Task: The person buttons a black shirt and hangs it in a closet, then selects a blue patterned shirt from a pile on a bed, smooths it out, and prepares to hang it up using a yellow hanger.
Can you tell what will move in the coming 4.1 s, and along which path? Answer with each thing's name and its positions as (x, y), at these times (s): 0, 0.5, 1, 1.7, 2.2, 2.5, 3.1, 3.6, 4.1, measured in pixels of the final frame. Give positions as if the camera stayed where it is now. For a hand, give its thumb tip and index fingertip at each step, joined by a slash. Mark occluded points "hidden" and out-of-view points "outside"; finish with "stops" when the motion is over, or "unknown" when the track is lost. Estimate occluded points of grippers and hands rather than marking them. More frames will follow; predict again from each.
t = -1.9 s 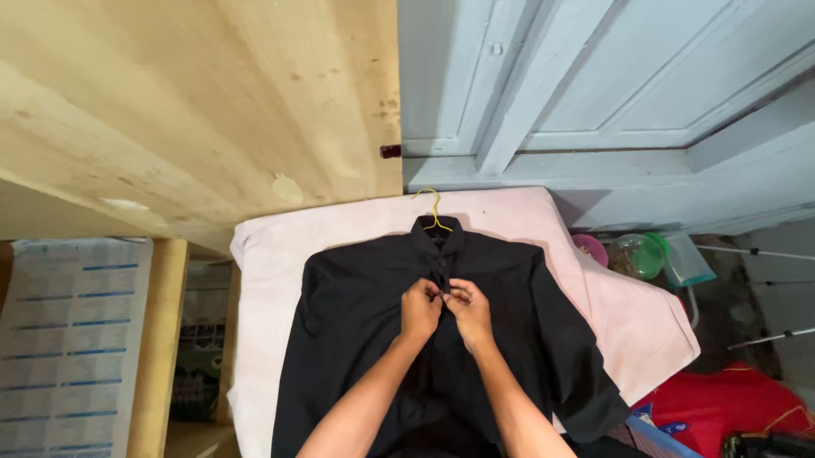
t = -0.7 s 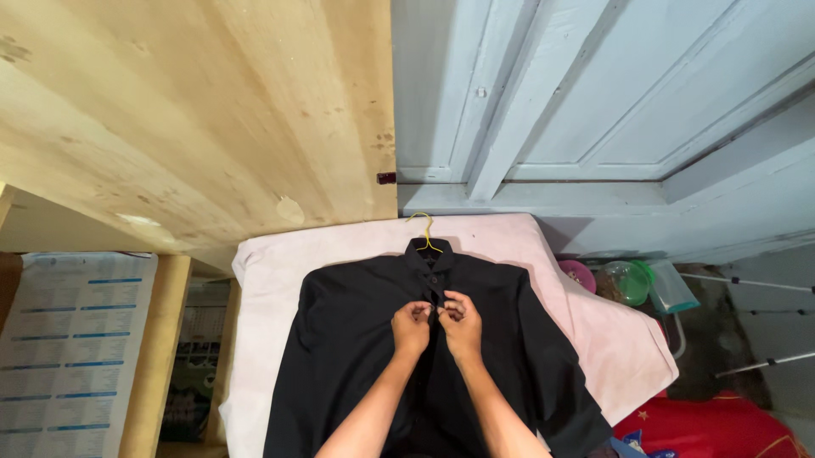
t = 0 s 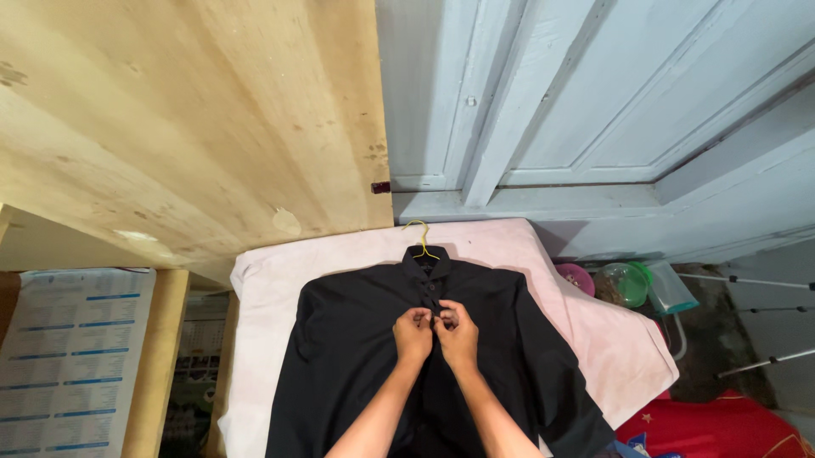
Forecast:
left hand: (427, 313)/(428, 312) (424, 313)/(428, 313) (424, 314)/(426, 316) (424, 319)/(427, 318) (418, 315)/(422, 315) (421, 313)/(423, 315) (423, 318)/(423, 320) (422, 317)/(425, 316) (411, 344)/(409, 344)
right hand: (435, 319)/(440, 303) (434, 320)/(435, 300) (431, 319)/(433, 302) (427, 322)/(428, 309) (427, 322)/(430, 316) (428, 324)/(428, 314) (425, 330)/(430, 320) (426, 324)/(431, 317) (437, 317)/(442, 311)

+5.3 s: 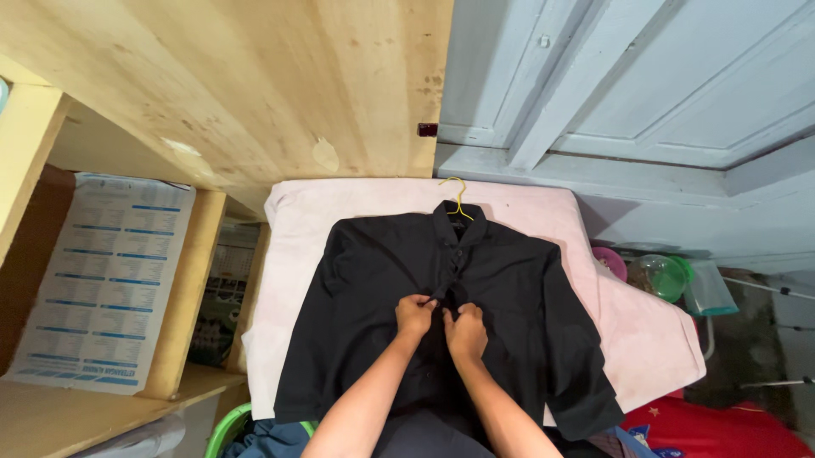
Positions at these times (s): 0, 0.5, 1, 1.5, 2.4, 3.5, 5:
left hand: (433, 300)/(428, 298) (435, 298)/(432, 299) (439, 300)/(438, 303) (439, 304)/(439, 305) (441, 302)/(441, 303) (442, 301)/(444, 304) (449, 311)/(448, 307)
right hand: (446, 310)/(462, 311) (439, 315)/(443, 309) (446, 309)/(447, 307) (446, 313)/(449, 309) stops

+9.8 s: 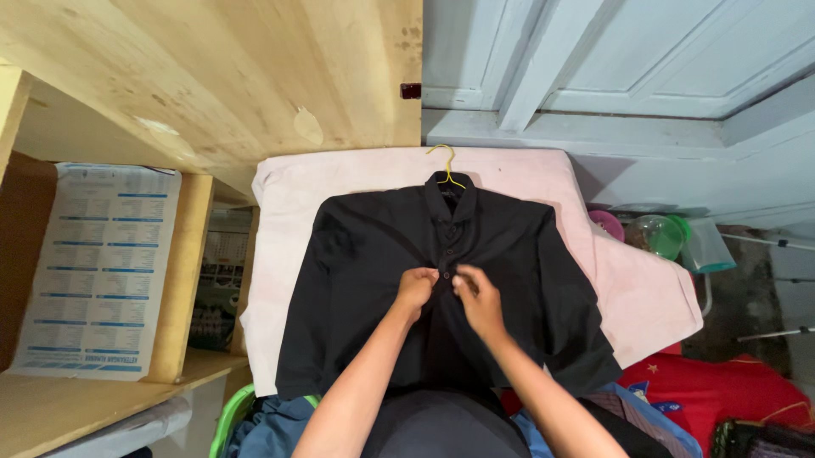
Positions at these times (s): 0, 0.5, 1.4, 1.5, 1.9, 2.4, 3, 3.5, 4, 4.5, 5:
left hand: (436, 272)/(443, 275) (415, 297)/(405, 290) (429, 338)/(421, 324) (436, 333)/(429, 322) (437, 330)/(433, 327) (431, 326)/(438, 322) stops
right hand: (455, 280)/(458, 269) (470, 307)/(481, 295) (445, 330)/(451, 321) (443, 331)/(448, 327) (442, 335)/(448, 321) (447, 332)/(445, 324) (444, 332)/(442, 325) (437, 338)/(442, 325) (442, 338)/(447, 329) stops

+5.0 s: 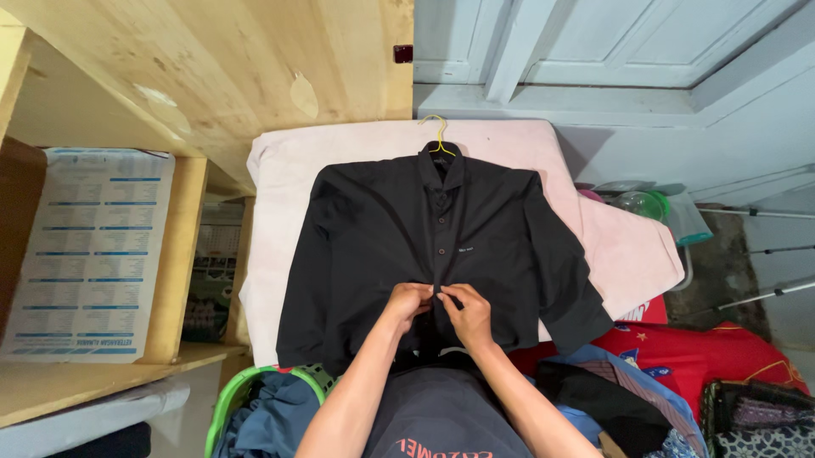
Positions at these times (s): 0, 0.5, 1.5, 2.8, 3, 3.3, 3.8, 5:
black button-up shirt on a yellow hanger: (437, 254) (436, 253) (434, 257) (435, 258) (435, 258) (432, 266) (432, 262) (446, 214)
left hand: (430, 286)/(435, 287) (434, 283)/(435, 287) (432, 287)/(436, 288) (366, 238)/(356, 240) (339, 195)/(322, 176) (349, 194)/(322, 175) (355, 174)/(343, 173) (429, 243)/(423, 231)
right hand: (441, 294)/(444, 286) (439, 294)/(443, 285) (436, 290)/(447, 288) (511, 217)/(515, 216) (539, 190)/(548, 180) (513, 206)/(526, 198) (519, 190)/(520, 189) (461, 236)/(461, 230)

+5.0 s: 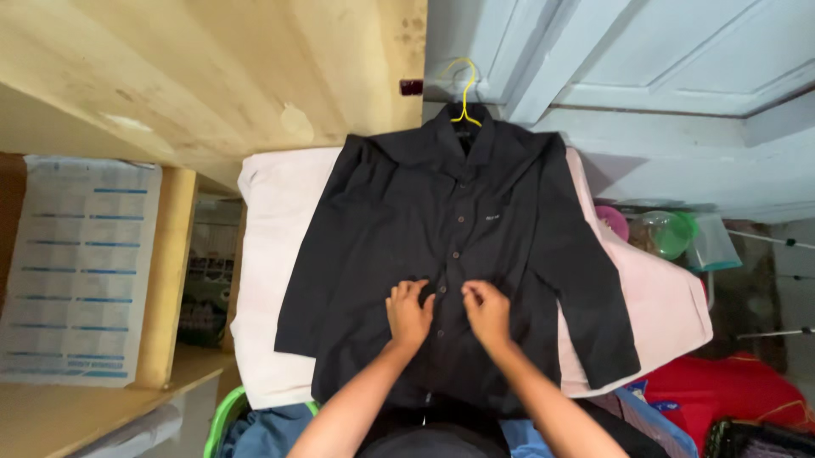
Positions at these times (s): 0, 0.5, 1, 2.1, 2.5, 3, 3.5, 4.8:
black button-up shirt on a yellow hanger: (451, 265) (449, 278) (445, 276) (446, 279) (446, 280) (446, 281) (445, 281) (451, 285)
left hand: (431, 296)/(424, 282) (435, 293)/(429, 289) (439, 293)/(440, 292) (436, 290)/(440, 291) (434, 293)/(438, 292) (442, 287)/(444, 298) (439, 289)/(443, 294) (450, 288)/(448, 293)
right hand: (466, 291)/(466, 284) (449, 300)/(451, 299) (452, 302)/(453, 295) (444, 303)/(449, 294) (441, 306)/(444, 297) (443, 304)/(449, 298) (450, 303)/(451, 298) (458, 293)/(459, 287)

